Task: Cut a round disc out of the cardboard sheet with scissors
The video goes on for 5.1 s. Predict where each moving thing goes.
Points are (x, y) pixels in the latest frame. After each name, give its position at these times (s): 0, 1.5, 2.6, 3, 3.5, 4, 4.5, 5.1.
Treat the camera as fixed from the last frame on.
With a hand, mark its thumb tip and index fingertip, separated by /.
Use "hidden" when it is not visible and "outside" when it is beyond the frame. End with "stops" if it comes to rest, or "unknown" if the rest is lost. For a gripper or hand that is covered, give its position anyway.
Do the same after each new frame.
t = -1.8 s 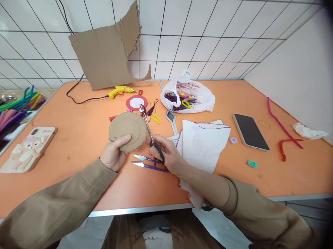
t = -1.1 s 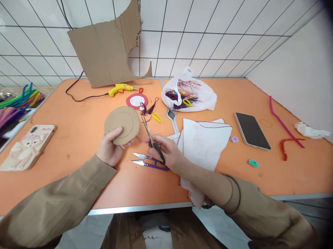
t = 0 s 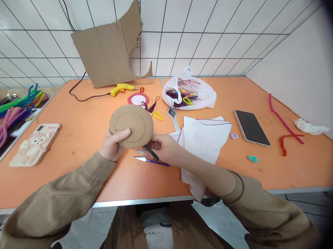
round cardboard disc: (131, 127) (107, 113) (132, 125) (133, 125) (139, 135) (137, 145) (137, 143) (140, 152)
black-handled scissors: (146, 147) (126, 125) (145, 146) (159, 125) (162, 121) (155, 129) (158, 125) (154, 131)
left hand: (132, 130)/(129, 112) (105, 115)/(107, 104) (133, 126)/(134, 119) (135, 128)/(135, 119) (129, 126)/(139, 124) (138, 129)/(138, 134) (141, 136)/(142, 131) (141, 142)/(148, 130)
right hand: (141, 156)/(144, 149) (131, 145)/(124, 149) (143, 155)/(136, 144) (146, 138)/(153, 128) (152, 136)/(157, 125) (149, 145)/(150, 134) (149, 144)/(150, 130) (151, 147)/(151, 136)

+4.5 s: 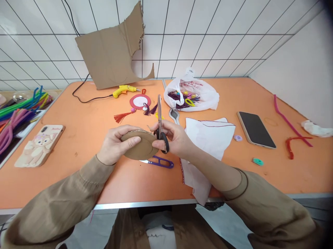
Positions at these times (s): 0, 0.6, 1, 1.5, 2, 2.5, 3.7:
round cardboard disc: (139, 145) (142, 154) (142, 146) (139, 139) (138, 141) (138, 142) (137, 145)
black-handled scissors: (160, 127) (157, 132) (161, 126) (166, 131) (163, 138) stops
left hand: (143, 137)/(144, 133) (143, 144)/(150, 131) (145, 141)/(147, 138) (143, 139)/(143, 135) (142, 140)/(145, 133) (141, 141)/(143, 136) (140, 142)/(140, 139)
right hand: (151, 146)/(152, 132) (154, 149)/(153, 138) (155, 142)/(154, 132) (166, 144)/(157, 128) (172, 143)/(156, 134) (172, 144)/(155, 134) (172, 141)/(158, 136)

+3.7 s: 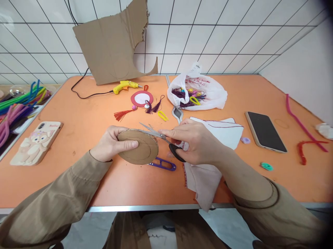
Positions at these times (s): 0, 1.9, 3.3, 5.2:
round cardboard disc: (137, 147) (137, 152) (138, 156) (138, 157)
black-handled scissors: (165, 138) (164, 142) (163, 147) (164, 145)
left hand: (141, 143)/(141, 139) (143, 150)/(147, 143) (144, 156)/(150, 148) (143, 157)/(152, 149)
right hand: (176, 142)/(160, 137) (175, 149)/(167, 149) (171, 153)/(159, 151) (174, 151)/(171, 153)

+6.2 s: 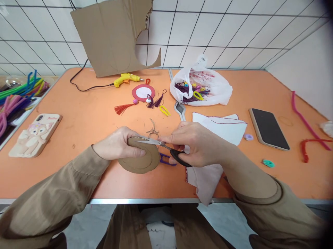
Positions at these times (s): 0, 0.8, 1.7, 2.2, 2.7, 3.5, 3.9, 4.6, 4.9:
round cardboard disc: (139, 156) (138, 157) (139, 158) (141, 148) (144, 135) (142, 140) (142, 141) (140, 148) (141, 149)
black-handled scissors: (165, 145) (164, 145) (165, 145) (168, 137) (168, 120) (173, 129) (168, 135) stops
left hand: (145, 154)/(156, 147) (145, 156)/(155, 151) (145, 158)/(154, 155) (147, 144)/(150, 139) (144, 127)/(148, 124) (147, 137)/(148, 134) (147, 140)/(152, 133) (146, 144)/(150, 139) (147, 144)/(151, 139)
right hand: (178, 150)/(160, 148) (174, 150)/(170, 153) (176, 149)/(173, 155) (168, 148)/(159, 142) (160, 136)/(156, 120) (172, 144)/(159, 124) (178, 141)/(160, 132) (178, 143)/(160, 137) (178, 143)/(164, 141)

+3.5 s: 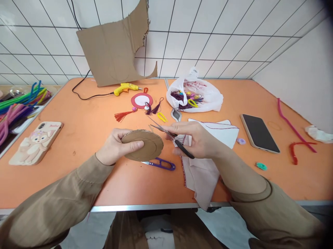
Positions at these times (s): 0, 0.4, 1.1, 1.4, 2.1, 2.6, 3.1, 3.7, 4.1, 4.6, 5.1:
round cardboard disc: (142, 145) (142, 146) (140, 153) (141, 154) (142, 151) (142, 150) (142, 152) stops
black-handled scissors: (171, 135) (166, 141) (165, 144) (166, 143) (168, 137) (165, 144) (165, 147) stops
left hand: (147, 143)/(148, 139) (146, 146)/(151, 139) (146, 149)/(149, 144) (146, 149)/(150, 145) (147, 150)/(151, 146) (147, 150)/(153, 145) (146, 153)/(152, 148) (145, 153)/(153, 146) (145, 153)/(156, 144) (145, 152)/(154, 146) (144, 155)/(151, 151)
right hand: (170, 149)/(157, 130) (175, 146)/(158, 138) (176, 148)/(159, 143) (176, 148)/(162, 146) (167, 148)/(159, 142) (175, 149)/(155, 143) (176, 151)/(159, 148) (177, 148)/(157, 144) (177, 150)/(157, 143) (174, 150)/(156, 143) (173, 151)/(158, 146)

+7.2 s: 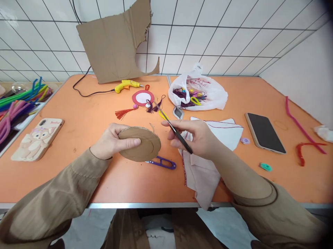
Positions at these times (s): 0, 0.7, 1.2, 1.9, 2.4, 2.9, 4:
round cardboard disc: (139, 144) (146, 143) (142, 139) (141, 142) (139, 142) stops
black-handled scissors: (172, 127) (172, 126) (169, 135) (169, 135) (168, 135) (166, 137) (169, 139)
left hand: (144, 141)/(147, 136) (146, 136)/(149, 134) (142, 134)/(144, 129) (142, 132)/(143, 129) (141, 130)/(141, 129) (141, 131)/(141, 131) (141, 133)/(140, 133)
right hand: (166, 142)/(159, 130) (166, 143)/(157, 126) (177, 142)/(161, 129) (179, 141)/(162, 131) (177, 143)/(163, 134) (172, 147)/(171, 148) (174, 145)/(174, 150)

